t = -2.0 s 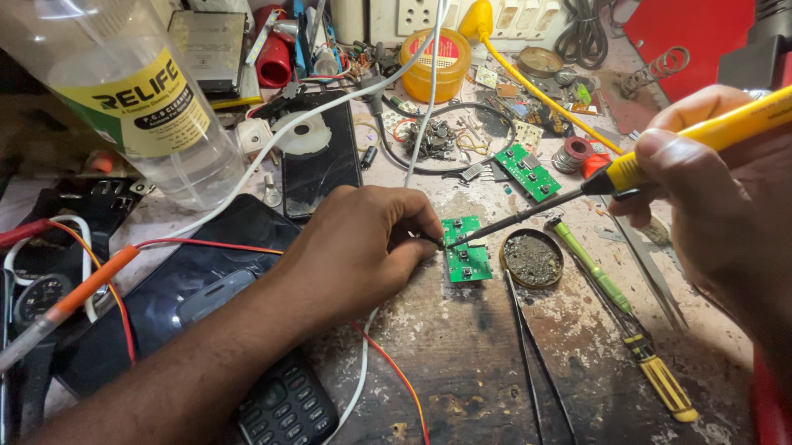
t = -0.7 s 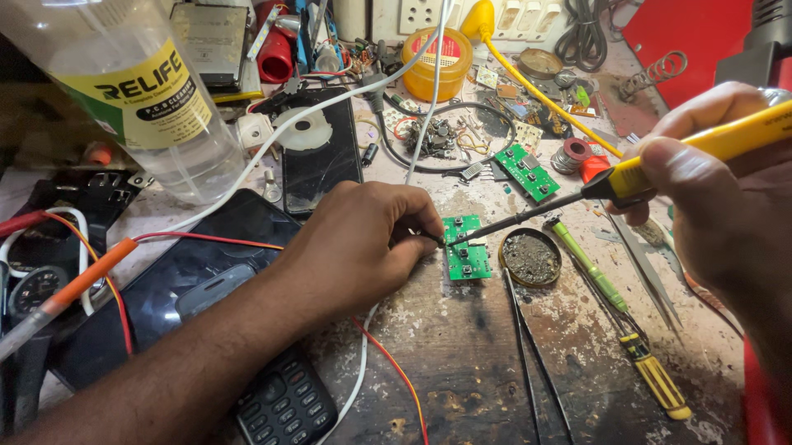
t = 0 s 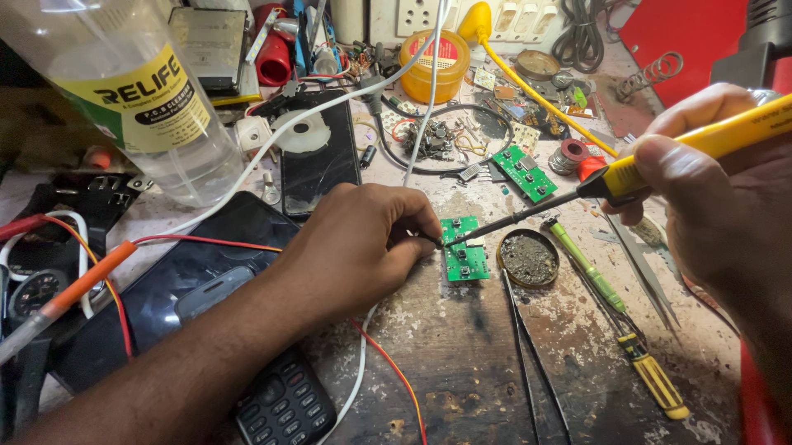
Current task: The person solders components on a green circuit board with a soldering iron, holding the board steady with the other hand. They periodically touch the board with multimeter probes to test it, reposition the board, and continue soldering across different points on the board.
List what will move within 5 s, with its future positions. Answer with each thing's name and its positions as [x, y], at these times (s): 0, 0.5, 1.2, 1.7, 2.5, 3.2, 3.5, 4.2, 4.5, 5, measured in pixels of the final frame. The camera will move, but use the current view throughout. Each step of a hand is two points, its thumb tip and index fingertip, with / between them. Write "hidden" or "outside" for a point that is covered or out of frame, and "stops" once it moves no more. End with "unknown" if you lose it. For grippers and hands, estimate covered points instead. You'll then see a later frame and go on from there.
yellow soldering iron: [674, 156] [665, 152] [664, 149] [663, 141] [675, 144] [633, 183] [591, 209] [615, 206] [601, 211] [615, 209]
green circuit board with black capacitor: [463, 248] [463, 249] [463, 249] [463, 249] [462, 250] [485, 235] [489, 239] [494, 235] [485, 247] [492, 239]
left hand: [423, 248]/[428, 236] [422, 247]/[427, 238] [421, 247]/[428, 236] [423, 247]/[428, 235] [422, 249]/[427, 237] [442, 238]/[454, 217] [448, 241]/[461, 222] [459, 239]/[461, 191] [432, 209]/[446, 179] [455, 247]/[466, 222]
right hand: [655, 152]/[654, 145] [662, 140]/[661, 149] [647, 141]/[644, 137] [639, 133]/[638, 134] [676, 130]/[673, 136] [522, 285]/[581, 189] [492, 305]/[554, 208] [494, 288]/[556, 203] [490, 302]/[539, 211] [493, 291]/[563, 205]

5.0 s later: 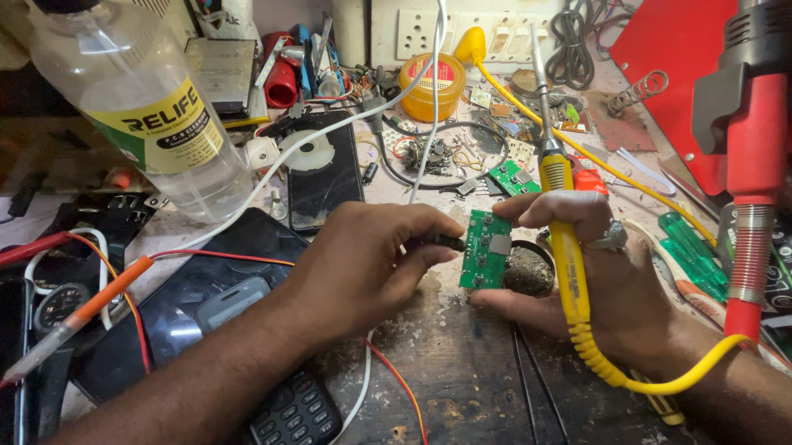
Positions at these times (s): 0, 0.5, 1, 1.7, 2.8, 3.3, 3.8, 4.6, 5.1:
yellow soldering iron: [562, 225] [553, 229] [556, 236] outside [743, 69] [686, 105] stops
green circuit board with black capacitor: [486, 251] [478, 256] [466, 262] stops
red test probe: [33, 247] [33, 247] [33, 247] [33, 247] [33, 247] [33, 247] [33, 247] [34, 253] [177, 172]
orange test probe with clear tip: [89, 309] [89, 309] [89, 309] [89, 309] [89, 309] [89, 309] [89, 309] [97, 335] [229, 237]
left hand: [448, 258]/[458, 235] [450, 248]/[451, 204] [440, 225]/[442, 203] [447, 246]/[445, 211] [422, 226]/[435, 202] [352, 94]/[369, 79] outside outside outside
right hand: [485, 299]/[545, 219] [478, 309]/[526, 224] [482, 323]/[514, 215] outside [695, 88]/[731, 103] [416, 374]/[418, 338] [56, 307]/[23, 277] outside outside

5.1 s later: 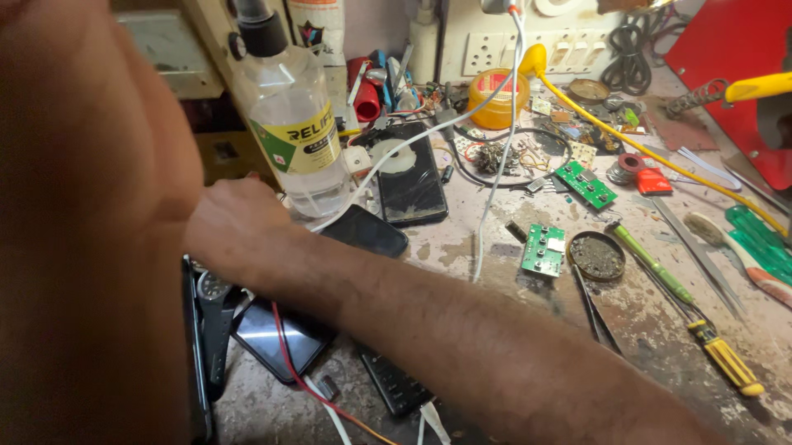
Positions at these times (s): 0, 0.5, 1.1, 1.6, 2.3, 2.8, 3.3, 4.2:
red test probe: [285, 190] [494, 96] [479, 112] [434, 94] [508, 192] [506, 207] [508, 211] [518, 226]
orange test probe with clear tip: [367, 218] [579, 72] [526, 259] [495, 370] [640, 139] [622, 189] [660, 162] [616, 221]
left hand: [145, 184]/[142, 174] [391, 169]/[397, 140] [535, 113]/[534, 123] [434, 65]/[471, 90] [543, 190]/[532, 208] [549, 217]/[537, 216] [547, 221]/[539, 216] [558, 237]/[540, 231]
right hand: [189, 242]/[173, 231] [528, 124]/[518, 139] [596, 290]/[575, 298] [521, 347]/[500, 314] [638, 148]/[611, 153] [666, 162]/[623, 144] [658, 185]/[634, 153] [605, 241]/[598, 230]

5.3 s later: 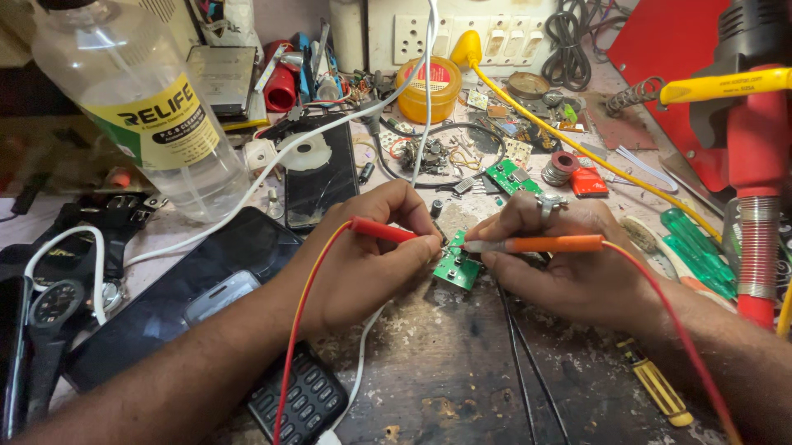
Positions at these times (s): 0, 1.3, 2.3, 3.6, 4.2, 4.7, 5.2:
red test probe: [390, 232] [399, 237] [400, 249] [394, 240] [393, 242] [379, 229] [366, 233]
orange test probe with clear tip: [538, 245] [542, 253] [525, 260] [534, 254] [531, 258] [569, 239] [556, 247]
left hand: [436, 247]/[420, 244] [438, 249]/[425, 238] [436, 254]/[423, 240] [433, 249]/[419, 238] [430, 252]/[417, 240] [426, 226]/[413, 219] [430, 205]/[412, 223]
right hand: [496, 264]/[485, 249] [498, 268]/[490, 253] [485, 273]/[480, 248] [496, 267]/[484, 251] [496, 275]/[496, 266] [503, 227]/[499, 206] [484, 264]/[510, 226]

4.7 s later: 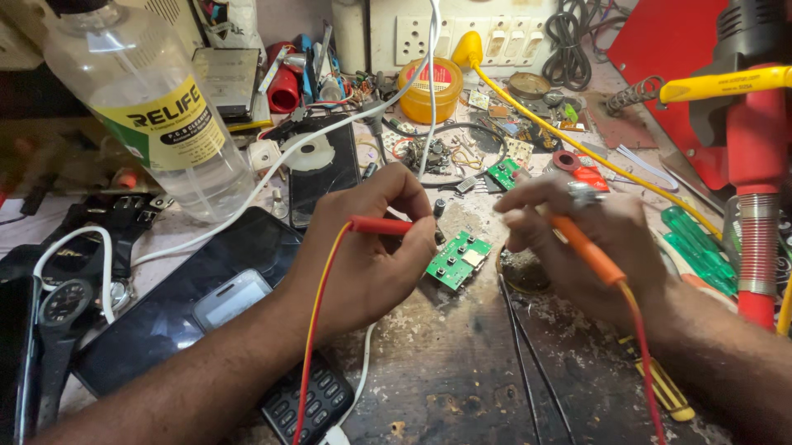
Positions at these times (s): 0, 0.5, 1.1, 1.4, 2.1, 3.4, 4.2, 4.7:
green circuit board with black capacitor: [458, 261] [469, 245] [471, 230] [461, 222] [464, 216] [488, 243] [452, 263] [458, 266]
red test probe: [386, 226] [373, 230] [374, 229] [371, 227] [380, 227] [389, 245] [372, 233] [354, 227]
orange test probe with clear tip: [572, 235] [559, 243] [549, 273] [564, 243] [556, 249] [574, 241] [554, 251] [564, 264]
left hand: [432, 223]/[419, 217] [436, 202]/[418, 220] [444, 221]/[456, 194] [434, 217]/[451, 184] [436, 225]/[451, 181] [473, 247]/[448, 225] [450, 218]/[443, 231] [440, 213]/[438, 232]
right hand: [507, 224]/[502, 203] [488, 261]/[514, 223] [499, 273]/[511, 261] [479, 278]/[526, 213] [485, 269]/[522, 228] [505, 237]/[537, 235] [485, 275]/[529, 243] [486, 293]/[528, 248]

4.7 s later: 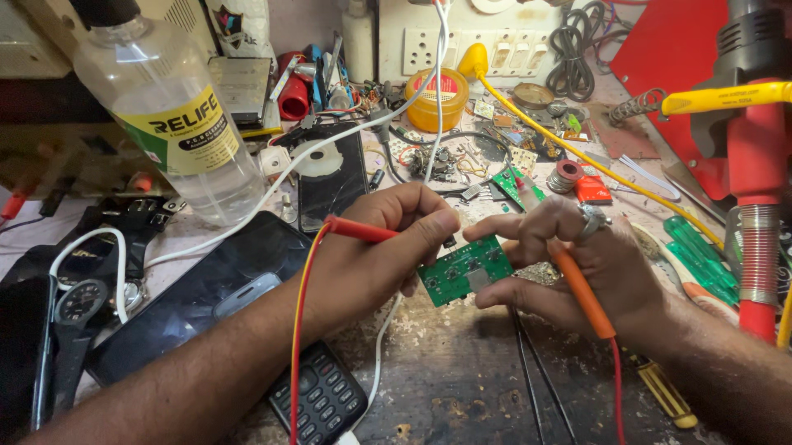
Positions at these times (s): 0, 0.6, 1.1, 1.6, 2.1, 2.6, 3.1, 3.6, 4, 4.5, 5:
green circuit board with black capacitor: [465, 271] [457, 283] [461, 282] [461, 282] [461, 282] [506, 237] [493, 251] [493, 251] [493, 251] [493, 251] [468, 246]
green circuit board with buttons: [516, 187] [516, 187] [516, 187] [516, 187] [516, 187] [516, 187] [565, 191] [566, 182] [490, 329] [476, 327] [465, 321]
red test probe: [366, 231] [354, 225] [375, 256] [470, 382] [451, 357] [414, 293] [384, 236] [403, 252] [394, 238] [286, 153] [356, 228]
orange test probe with clear tip: [569, 269] [535, 278] [618, 195] [543, 303] [451, 317] [398, 271] [364, 225] [384, 231] [378, 224] [369, 212] [355, 193]
left hand: [450, 219]/[447, 237] [421, 174]/[431, 190] [449, 202]/[433, 196] [557, 304]/[590, 260] [455, 343]/[460, 309] [369, 296]/[388, 271] [342, 248]/[356, 228] [365, 257]/[376, 239] [366, 255]/[371, 233] [359, 150]/[337, 204] [405, 215]/[410, 170]
right hand: [493, 297]/[534, 254] [476, 315]/[514, 272] [562, 174]/[574, 154] [527, 270]/[521, 245] [509, 242]/[518, 206] [517, 275]/[521, 237] [541, 221]/[549, 201] [538, 210]/[550, 186] [499, 339]/[489, 307] [481, 339]/[474, 296] [447, 217]/[463, 206]

